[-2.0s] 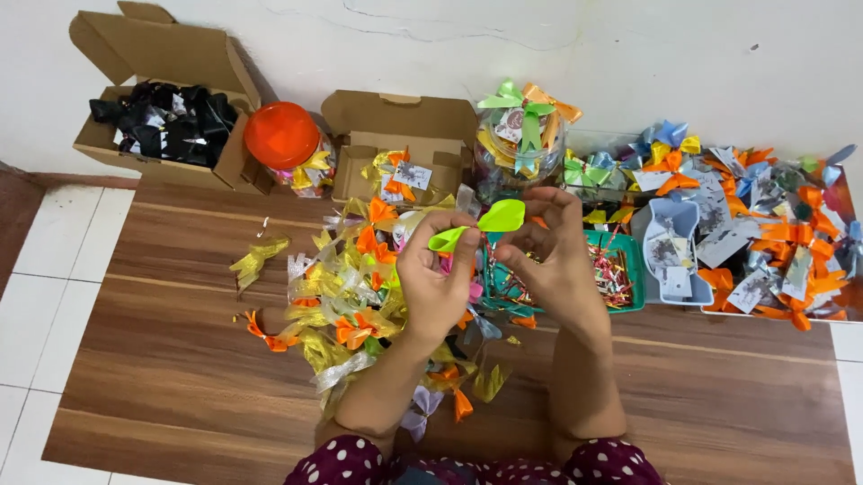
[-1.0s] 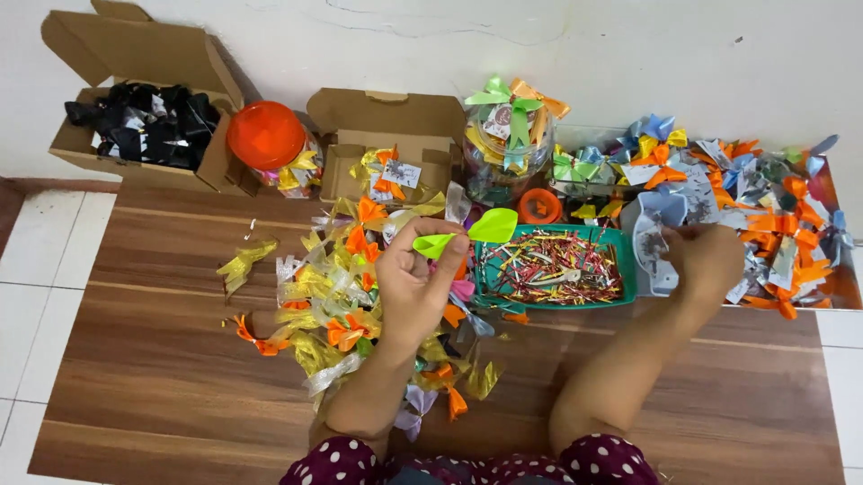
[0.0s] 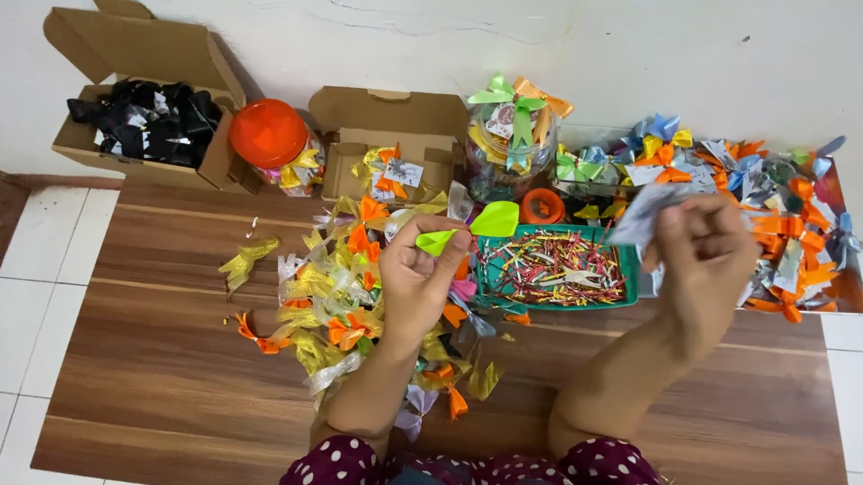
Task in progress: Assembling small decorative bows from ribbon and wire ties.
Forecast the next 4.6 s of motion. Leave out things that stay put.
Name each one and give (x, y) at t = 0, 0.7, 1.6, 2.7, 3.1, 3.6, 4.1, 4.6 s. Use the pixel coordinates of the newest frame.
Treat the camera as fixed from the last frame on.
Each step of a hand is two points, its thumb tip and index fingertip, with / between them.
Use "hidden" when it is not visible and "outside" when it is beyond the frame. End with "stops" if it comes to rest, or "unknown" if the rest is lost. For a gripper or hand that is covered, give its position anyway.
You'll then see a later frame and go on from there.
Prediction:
lime green ribbon bow: (471, 229) (414, 231) (439, 250) (485, 254) (502, 249) (494, 250) (500, 247) (511, 236)
small printed paper tag: (645, 216) (522, 270) (511, 262) (509, 276) (506, 277) (503, 275) (505, 272) (502, 260)
left hand: (465, 241)/(460, 230) (446, 236)/(443, 232) (483, 258)/(479, 243) (496, 252)/(501, 248) (491, 249)/(498, 253) (493, 253)/(495, 256) (494, 250)/(498, 249) (492, 248)/(495, 243)
right hand: (667, 217)/(681, 210) (538, 260)/(530, 266) (510, 248)/(524, 245) (510, 234)/(508, 240) (500, 239)/(505, 240) (505, 240)/(498, 240) (514, 236)/(501, 241) (516, 242)/(534, 184)

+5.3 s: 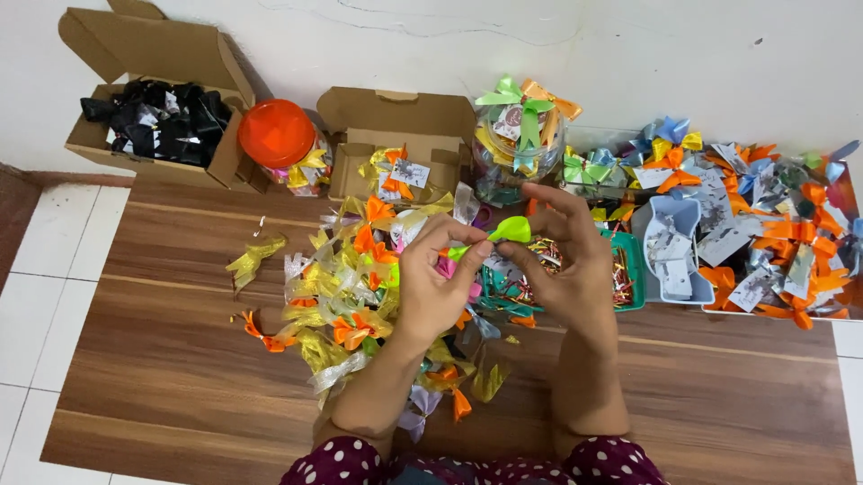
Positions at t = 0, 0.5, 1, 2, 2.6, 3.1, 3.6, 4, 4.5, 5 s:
lime green ribbon bow: (492, 238) (475, 226) (422, 177) stops
small printed paper tag: (496, 260) (488, 240) hidden hidden hidden hidden hidden hidden hidden hidden
sheer white ribbon: (465, 203) (465, 203) (462, 216) (490, 216) (532, 244) (513, 218) (508, 218) (504, 230) (518, 235) (510, 241)
left hand: (490, 243)/(488, 242) (420, 210)/(406, 175) (411, 213)/(392, 176) (455, 221)/(437, 180) (511, 274)/(538, 257) (469, 229)/(463, 229) (517, 268)/(488, 236) (493, 262)/(483, 241) (502, 264)/(498, 250) (510, 267)/(508, 250)
right hand: (504, 245)/(530, 185) (496, 225)/(502, 199) (472, 234)/(470, 230) (488, 244)/(490, 221) (546, 255)/(574, 209) (557, 260)/(583, 220) (517, 242)/(559, 197) (516, 253)/(551, 195) (522, 252)/(587, 173) (539, 249)/(540, 213)

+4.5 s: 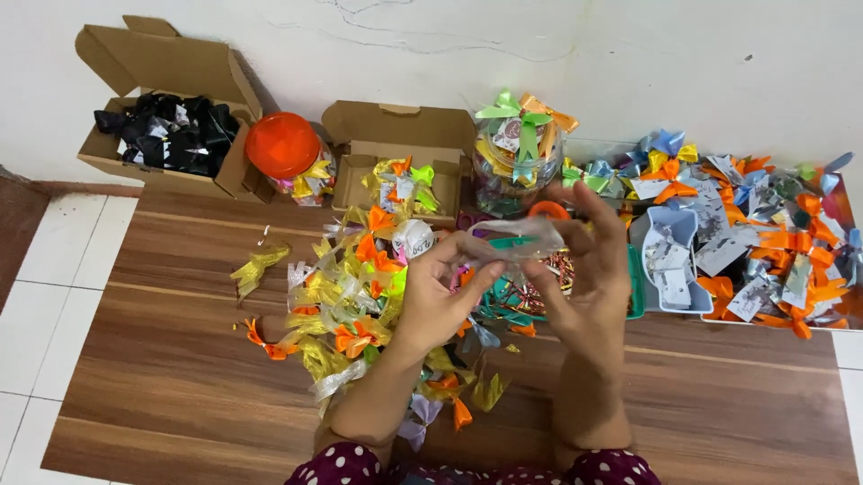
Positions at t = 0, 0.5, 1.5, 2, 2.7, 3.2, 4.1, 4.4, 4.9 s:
sheer white ribbon: (514, 241) (507, 248) (515, 253) (502, 251) (505, 261) (511, 261) (511, 253) stops
left hand: (500, 270)/(496, 257) (508, 273)/(506, 256) (513, 270)/(505, 249) (510, 271)/(495, 226) (502, 277)/(495, 256) (507, 266)/(513, 259) (496, 265)/(504, 259) (498, 269)/(502, 255) (498, 269)/(490, 233)
right hand: (519, 258)/(580, 183) (535, 256)/(535, 221) (527, 246)/(515, 243) (539, 243)/(531, 230) (519, 259)/(512, 256) (521, 245)/(515, 252) (517, 265)/(514, 262) (516, 275)/(520, 244) (530, 259)/(528, 237)

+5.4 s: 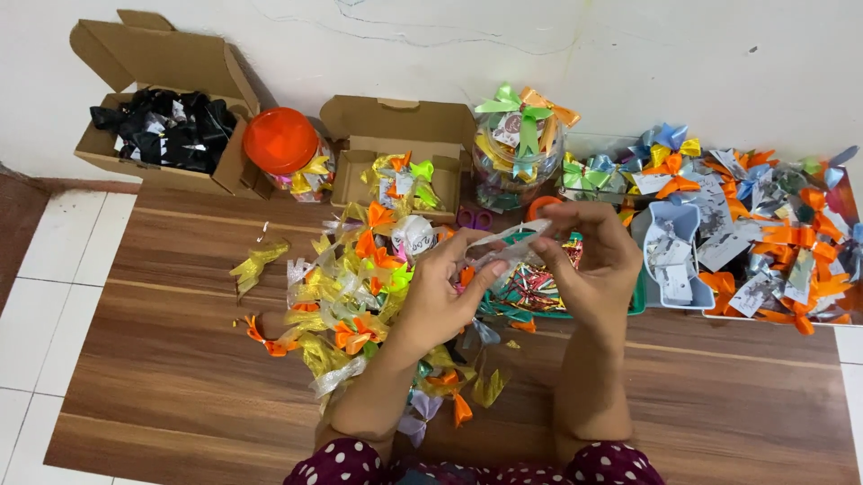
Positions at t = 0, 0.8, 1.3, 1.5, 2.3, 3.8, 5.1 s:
sheer white ribbon: (508, 244) (506, 259) (495, 257) (493, 259) (493, 271) (509, 253) (504, 262)
left hand: (505, 266)/(505, 250) (496, 264)/(500, 254) (497, 265)/(500, 252) (496, 272)/(499, 256) (505, 284)/(509, 269) (496, 262)/(506, 258) (498, 258)/(500, 248)
right hand: (530, 236)/(551, 212) (529, 255)/(517, 235) (533, 244)/(519, 248) (529, 244)/(510, 249) (522, 256)/(518, 270) (514, 262)/(551, 203) (513, 258)/(507, 250)

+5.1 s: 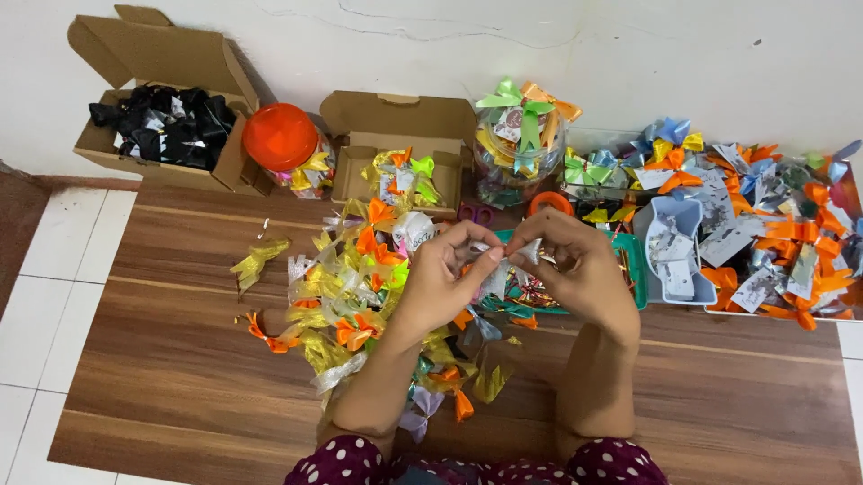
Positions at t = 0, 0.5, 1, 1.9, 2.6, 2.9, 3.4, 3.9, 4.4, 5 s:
sheer white ribbon: (504, 259) (498, 247) (499, 245) (500, 248) (510, 249) (508, 243) (506, 236) (503, 230) (507, 224) (492, 234)
left hand: (498, 255)/(500, 245) (489, 251)/(487, 241) (491, 249)/(485, 240) (482, 243)/(481, 236) (496, 259)/(495, 246) (502, 260)/(497, 229) (489, 249)/(487, 239) (502, 251)/(484, 233) (500, 245)/(496, 236) (499, 248)/(500, 232)
right hand: (514, 255)/(507, 247) (513, 260)/(515, 204) (514, 240)/(516, 236) (509, 264)/(508, 216) (536, 248)/(529, 207) (529, 244)/(515, 226) (525, 245)/(517, 232) (511, 244)/(509, 225) (519, 236)/(515, 224) (506, 247)/(498, 234)

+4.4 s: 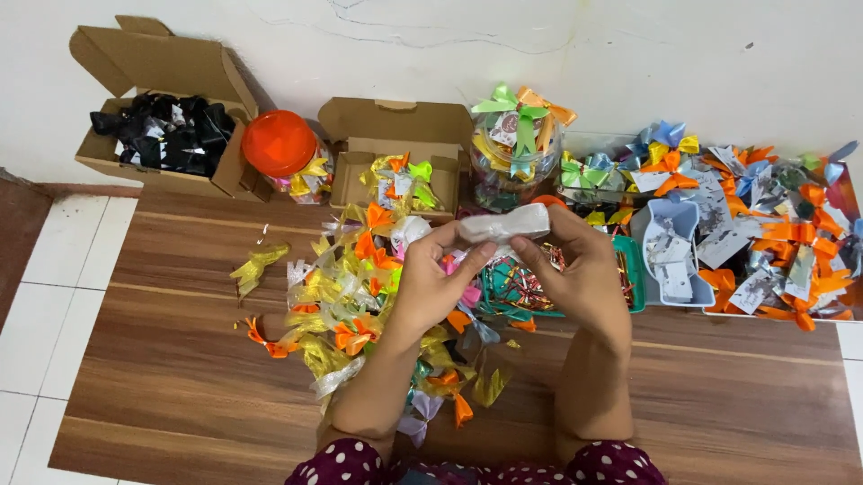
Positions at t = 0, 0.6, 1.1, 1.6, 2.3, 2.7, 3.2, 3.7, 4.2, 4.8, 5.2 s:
sheer white ribbon: (503, 226) (488, 236) (485, 244) (484, 254) (486, 240) (501, 241) (501, 243) (496, 238) (499, 238) (479, 232) (476, 231)
left hand: (497, 247)/(493, 238) (496, 250)/(497, 234) (496, 259)/(494, 247) (499, 274)/(493, 252) (486, 245)/(481, 240) (498, 256)/(494, 242) (499, 253)/(498, 239) (492, 247)/(490, 234) (497, 243)/(497, 233) (476, 235)/(472, 225) (473, 234)/(468, 224)
right hand: (515, 238)/(511, 227) (502, 249)/(495, 236) (508, 245)/(498, 257) (508, 243)/(504, 256) (504, 270)/(531, 186) (516, 232)/(513, 203) (519, 231)/(519, 202) (508, 233)/(527, 189) (513, 225)/(541, 181) (549, 252)/(546, 249) (491, 251)/(500, 247)

